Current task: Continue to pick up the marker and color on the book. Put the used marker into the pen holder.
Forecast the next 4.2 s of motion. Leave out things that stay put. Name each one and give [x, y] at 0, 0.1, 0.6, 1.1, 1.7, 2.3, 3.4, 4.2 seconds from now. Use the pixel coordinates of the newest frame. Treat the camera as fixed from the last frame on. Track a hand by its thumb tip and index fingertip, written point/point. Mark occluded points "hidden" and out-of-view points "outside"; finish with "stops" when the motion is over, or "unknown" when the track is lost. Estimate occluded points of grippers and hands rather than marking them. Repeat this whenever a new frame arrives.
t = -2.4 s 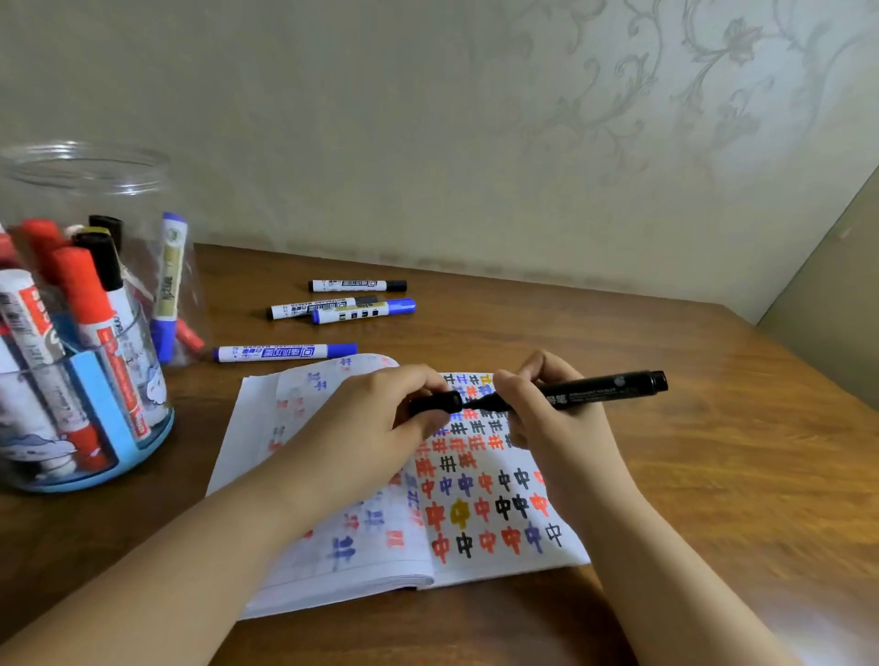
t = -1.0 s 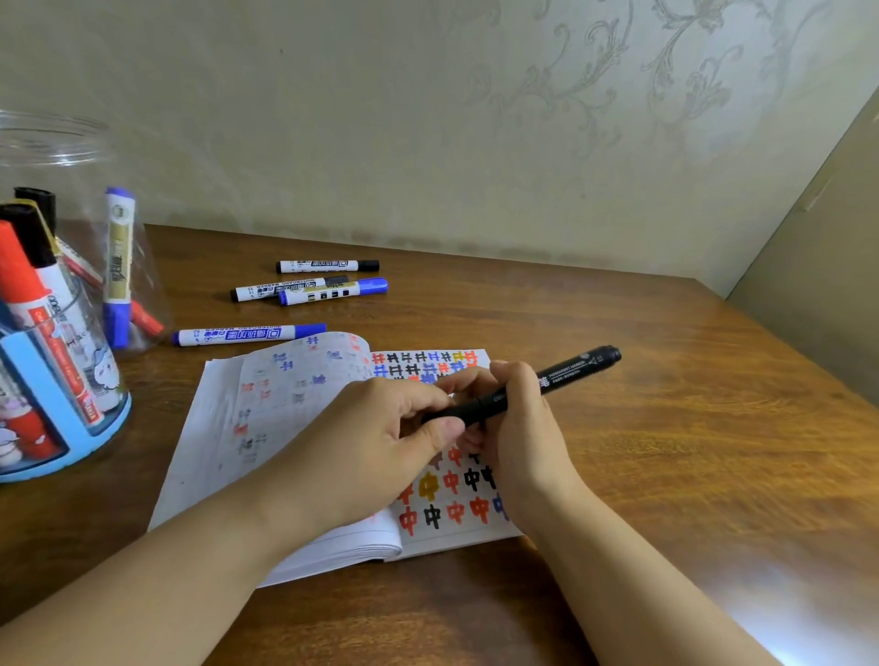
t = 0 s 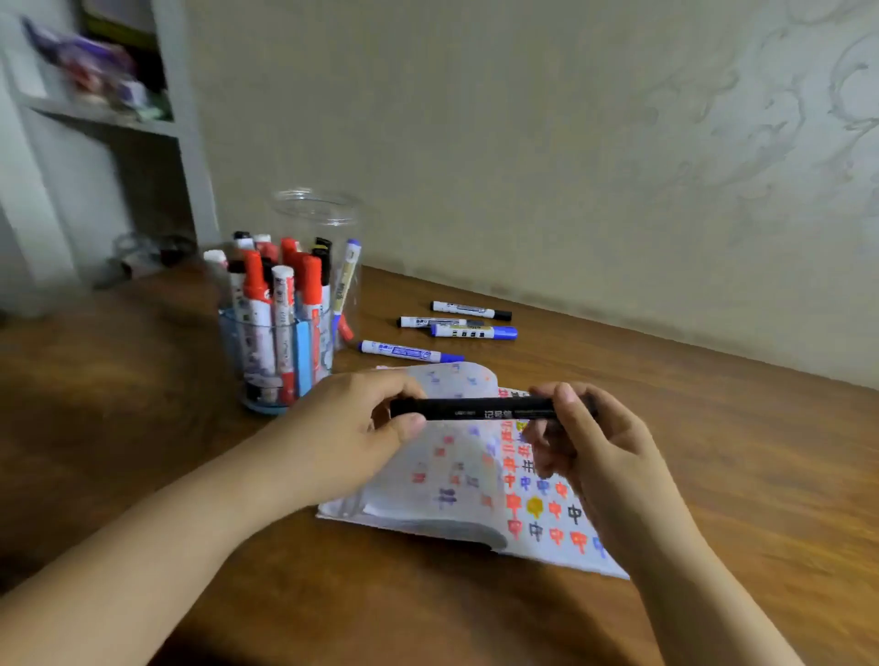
all-black marker: [492, 408] [399, 427] outside outside [256, 391] [360, 156] [343, 263] [343, 263]
slim white marker with blue ends: [411, 353] [411, 353] [411, 353] [411, 353] [411, 353] [411, 353] [406, 332] [496, 471]
left hand: [436, 412]/[447, 412] [335, 441]/[346, 439] outside outside [185, 413]/[228, 390] [359, 303]/[366, 293] [412, 372]/[419, 355] [505, 458]/[512, 453]
right hand: [561, 392]/[522, 398] [466, 404]/[433, 408] outside outside [313, 332]/[303, 365] [381, 118]/[385, 136] [439, 338]/[449, 350] [480, 483]/[488, 461]

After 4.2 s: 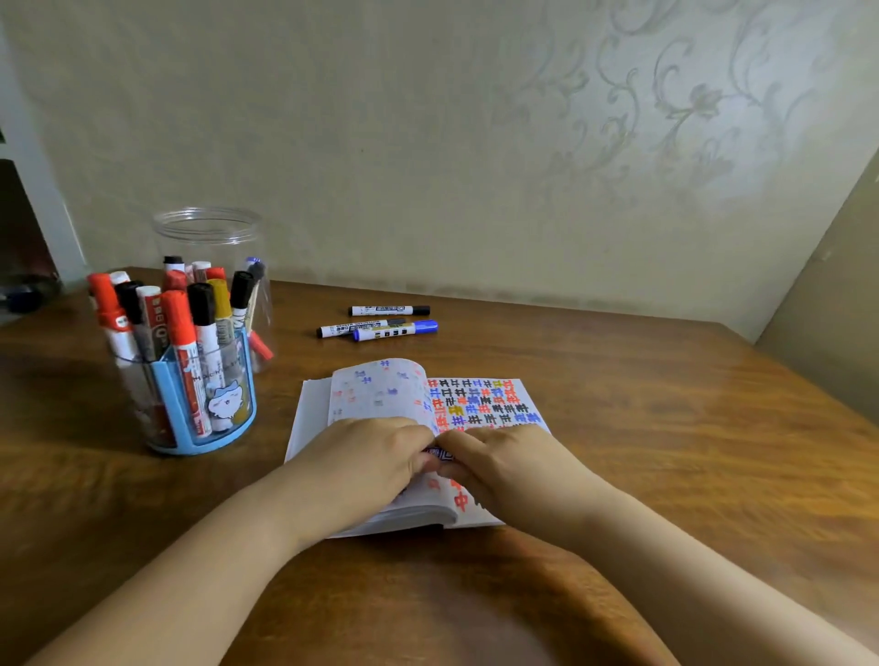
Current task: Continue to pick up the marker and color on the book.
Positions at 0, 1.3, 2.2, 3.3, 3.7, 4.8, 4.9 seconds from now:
slim white marker with blue ends: [439, 453] [482, 387] hidden [478, 427] [580, 463] [641, 465] [641, 464]
left hand: [446, 440]/[452, 435] [473, 411]/[457, 397] [447, 429]/[450, 452] [437, 424]/[419, 444] [479, 439]/[464, 441] [530, 477]/[526, 457] [525, 485]/[523, 458]
right hand: [427, 467]/[432, 447] [456, 397]/[445, 416] [436, 441]/[440, 441] [450, 443]/[453, 394] [560, 431]/[533, 437] [569, 466]/[601, 485] [571, 469]/[603, 487]

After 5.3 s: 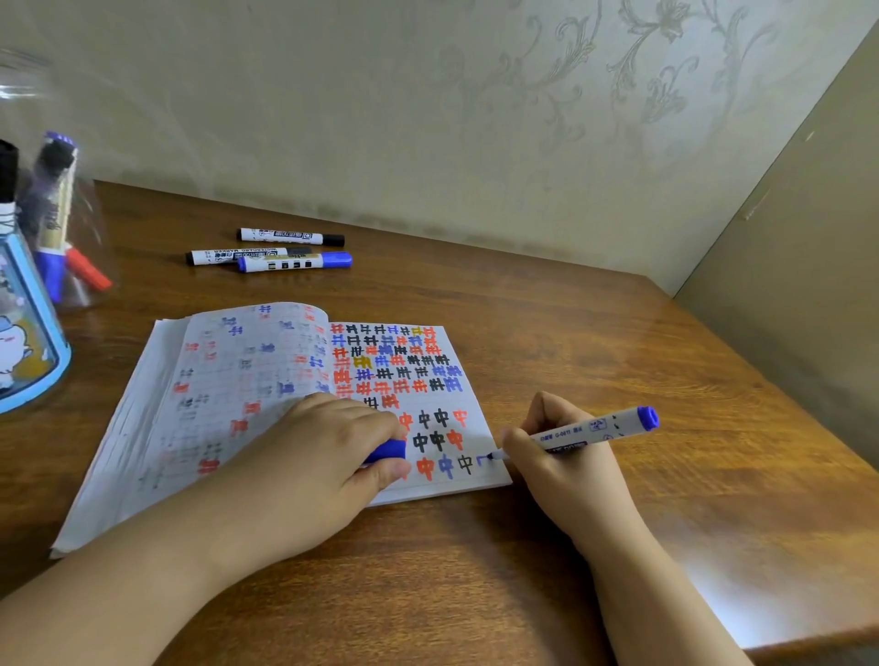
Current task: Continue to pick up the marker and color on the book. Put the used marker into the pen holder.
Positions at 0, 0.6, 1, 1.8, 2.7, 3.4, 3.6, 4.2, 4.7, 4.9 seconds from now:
slim white marker with blue ends: [577, 434] [574, 435] [577, 408] [439, 377] [293, 249] [19, 110] [42, 134] [109, 202] stops
clear plastic jar: [38, 189] [38, 189] [38, 189] [38, 189] [38, 189] [38, 189] [18, 162] [136, 199] [128, 196] [128, 196]
left hand: [433, 449]/[437, 420] [424, 443]/[434, 414] [417, 419]/[419, 410] [369, 399]/[375, 390] [211, 299]/[215, 265] [9, 279]/outside [59, 278]/[56, 234] [237, 247]/[233, 244] [255, 265]/[256, 263] [268, 311]/[271, 277]
right hand: [505, 433]/[532, 452] [497, 429]/[529, 450] [477, 397]/[511, 409] [369, 355]/[404, 391] [305, 182]/[316, 207] outside/[18, 62] outside/[20, 106] [163, 96]/[179, 85] [313, 261]/[305, 248] [317, 261]/[316, 256]

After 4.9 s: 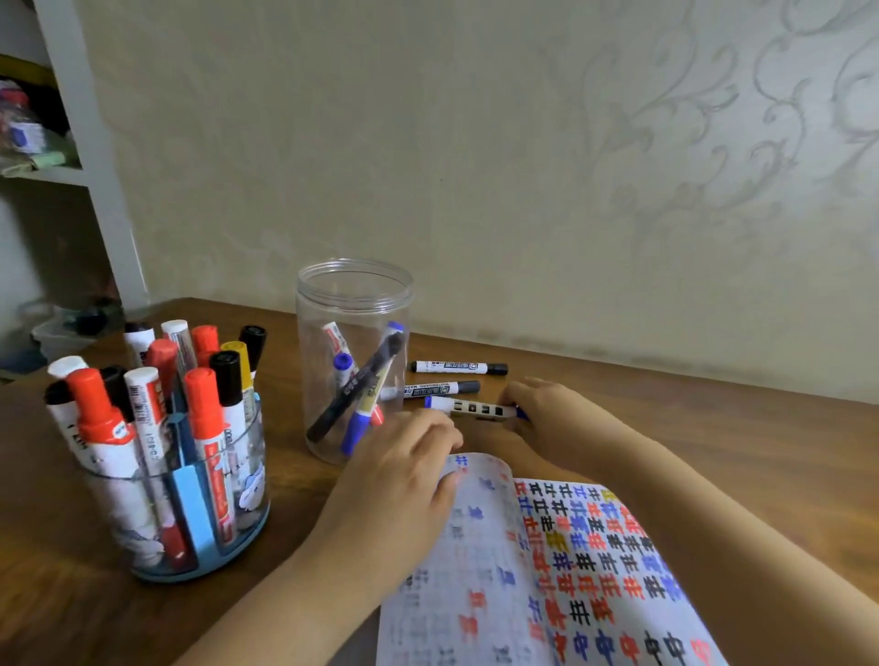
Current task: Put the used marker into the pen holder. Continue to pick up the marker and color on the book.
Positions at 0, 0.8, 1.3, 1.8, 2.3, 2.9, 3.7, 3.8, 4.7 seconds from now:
thick white marker with blue ends and gold label: [475, 408] [539, 590] [549, 591] [545, 628] [589, 519] [558, 575] [666, 665] [696, 660] [822, 642]
thick blue marker cap: [521, 412] [565, 514] [625, 651] [612, 652] [600, 654] [566, 614] [436, 581] [441, 597] hidden
left hand: [471, 486]/[474, 446] [577, 623]/[575, 580] [584, 634]/[574, 560] outside [566, 569]/[505, 436] [594, 630]/[589, 629] [468, 567]/[461, 534] [475, 581]/[470, 542] [442, 538]/[446, 490]
right hand: [499, 410]/[495, 401] outside/[543, 594] [560, 643]/[584, 619] outside/[545, 643] [583, 563]/[565, 575] [562, 635]/[559, 600] [630, 628]/[620, 610] [685, 603]/[638, 613] [721, 641]/outside

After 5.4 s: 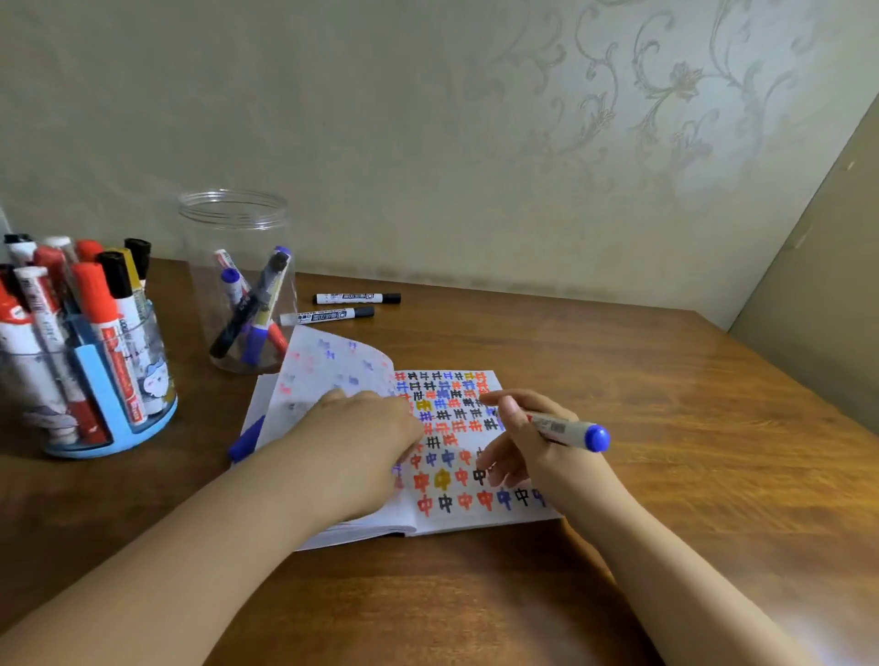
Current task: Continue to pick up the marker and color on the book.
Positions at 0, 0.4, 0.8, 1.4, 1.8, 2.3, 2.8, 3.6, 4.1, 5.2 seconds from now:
thick white marker with blue ends and gold label: [556, 430] [591, 428] [597, 438] [593, 443] [595, 443] [603, 440] [483, 382] [490, 365] [505, 388] [420, 378]
thick blue marker cap: [246, 441] [246, 441] [246, 441] [246, 441] [246, 441] [246, 441] [300, 422] [380, 393] [391, 411] [363, 401]
left hand: [404, 448]/[416, 446] [515, 465]/[523, 448] [513, 482]/[531, 459] [510, 482]/[530, 460] [509, 481]/[533, 460] [508, 482]/[531, 461] [296, 400]/[269, 362] [387, 392]/[391, 362] [400, 414]/[402, 383] [374, 393]/[381, 373]
right hand: [497, 394]/[474, 398] [533, 419]/[556, 442] [534, 432]/[562, 450] [533, 441]/[563, 456] [538, 447]/[564, 461] [544, 451]/[568, 461] [412, 384]/[433, 397] [437, 346]/[441, 366] [450, 371]/[468, 392] [454, 347]/[442, 378]

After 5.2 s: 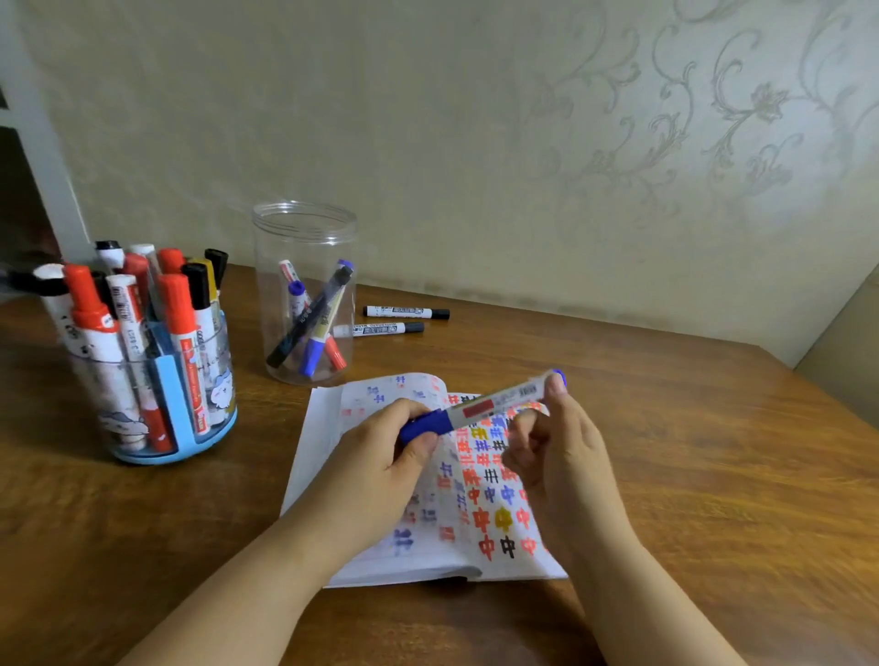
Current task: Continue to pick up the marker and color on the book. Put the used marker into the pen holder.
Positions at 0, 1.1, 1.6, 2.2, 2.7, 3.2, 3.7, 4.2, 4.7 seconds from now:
thick white marker with blue ends and gold label: [483, 406] [323, 319] stops
white marker with black ends: [379, 328] [379, 328] [373, 331] [483, 399] [526, 456] [514, 474] [502, 476] [464, 416] [517, 463]
thick blue marker cap: [424, 427] [310, 357] stops
left hand: [442, 422]/[449, 402] [382, 352]/[390, 336] [387, 350]/[393, 340] [427, 430]/[455, 385] [528, 448]/[517, 427] [507, 460]/[515, 417] [512, 470]/[501, 463] [476, 411]/[472, 409] [541, 418]/[539, 448]
right hand: [535, 383]/[515, 412] [326, 200]/[335, 215] [398, 329]/[391, 322] [493, 409]/[498, 392] [518, 464]/[497, 437] [508, 482]/[514, 465] [493, 490]/[478, 470] [549, 476]/[541, 450] [545, 444]/[524, 401]

